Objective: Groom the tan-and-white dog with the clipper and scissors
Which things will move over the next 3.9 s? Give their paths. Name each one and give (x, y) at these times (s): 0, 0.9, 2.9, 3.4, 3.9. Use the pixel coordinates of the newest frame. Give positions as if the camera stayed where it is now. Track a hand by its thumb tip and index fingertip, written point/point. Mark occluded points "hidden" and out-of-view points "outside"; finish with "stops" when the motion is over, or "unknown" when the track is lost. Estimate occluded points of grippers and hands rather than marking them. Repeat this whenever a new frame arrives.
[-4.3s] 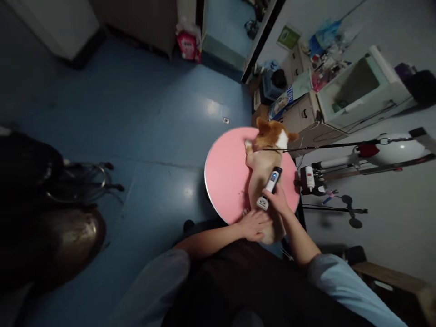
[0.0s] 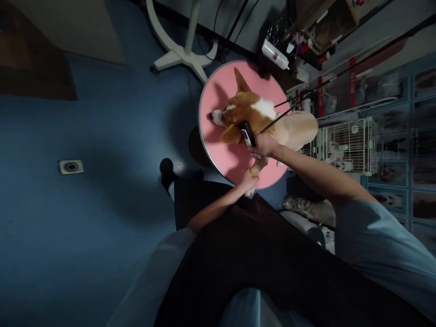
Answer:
black and white hair clipper: (249, 138) (251, 145) (254, 194) (220, 200) (214, 200)
tan-and-white dog: (267, 123) (268, 124) (261, 125) (271, 131) (285, 140)
left hand: (257, 178)/(256, 175) (253, 178)/(253, 174) (263, 90)/(262, 93) unknown
right hand: (248, 149)/(252, 142) (245, 149)/(250, 145) (252, 188)/(246, 192) (219, 190)/(215, 194) (212, 189)/(210, 193)

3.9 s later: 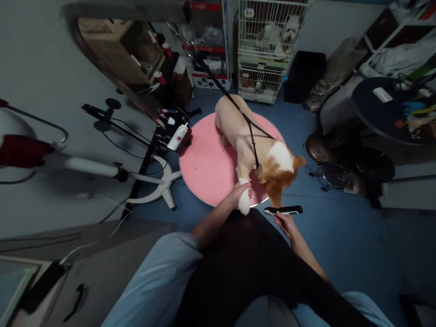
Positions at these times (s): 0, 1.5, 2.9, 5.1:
black and white hair clipper: (283, 211) (248, 188) (252, 179) (257, 141)
tan-and-white dog: (251, 145) (268, 164) (264, 156) (247, 159)
left hand: (253, 183)/(251, 181) (217, 186)/(218, 182) (222, 200)/(220, 194) (230, 189)/(236, 189)
right hand: (275, 211)/(277, 210) (245, 184)/(247, 181) (240, 175)/(244, 183) (251, 135)/(253, 143)

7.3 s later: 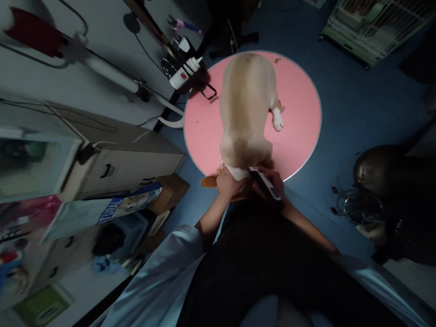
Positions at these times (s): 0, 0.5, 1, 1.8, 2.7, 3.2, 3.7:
black and white hair clipper: (266, 184) (241, 190) (239, 189) (253, 180) (236, 190) (245, 195) (239, 190)
tan-and-white dog: (247, 118) (246, 118) (247, 118) hidden (241, 119) (238, 116) (235, 113)
left hand: (245, 177)/(229, 165) (230, 177)/(229, 173) (232, 177)/(231, 173) unknown
right hand: (253, 185)/(260, 175) (238, 194)/(234, 185) (236, 191)/(233, 184) (247, 183)/(246, 174) (236, 189)/(228, 182) (241, 195)/(237, 189) (237, 189)/(232, 187)

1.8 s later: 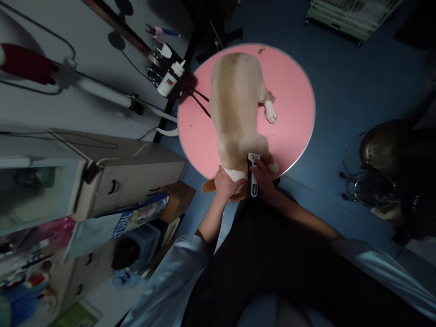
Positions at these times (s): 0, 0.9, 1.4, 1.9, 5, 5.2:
black and white hair clipper: (254, 175) (239, 187) (249, 191) (242, 187) (263, 243) (286, 251)
tan-and-white dog: hidden (234, 115) (231, 113) (228, 110) (252, 125) (250, 130)
right hand: (249, 179)/(247, 169) (239, 186)/(230, 181) (245, 192)/(240, 187) (240, 187)/(235, 185) (273, 245)/(271, 238) (300, 253)/(291, 244)

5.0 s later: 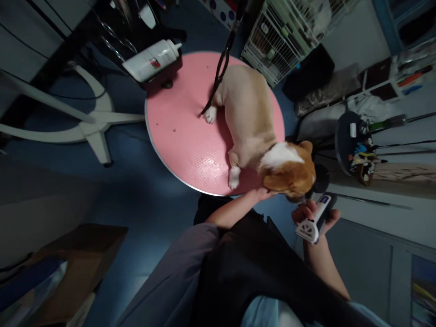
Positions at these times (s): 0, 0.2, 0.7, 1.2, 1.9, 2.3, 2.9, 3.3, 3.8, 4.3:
black and white hair clipper: (317, 217) (327, 216) (325, 178) (326, 176) (307, 170) (294, 176) (286, 167) (267, 175) (292, 172) (289, 174)
tan-and-white dog: (258, 132) (262, 136) (278, 138) (286, 140) (298, 112) (312, 127) (303, 125) (310, 134) (301, 133) (300, 138)
left hand: (284, 171)/(293, 173) (288, 164)/(300, 166) (286, 160)/(278, 155) (300, 167)/(297, 152) (355, 48)/(336, 18) (366, 78)/(360, 50) (350, 81)/(344, 61) (350, 90)/(348, 69) (371, 78)/(328, 25) (360, 99)/(311, 33)
right hand: (337, 209)/(315, 213) (345, 207)/(322, 212) (344, 169)/(319, 170) (343, 169)/(318, 172) (305, 172)/(301, 166) (288, 178)/(292, 170) (277, 177)/(279, 164) (262, 179)/(264, 168) (286, 178)/(290, 168) (283, 177)/(283, 169)

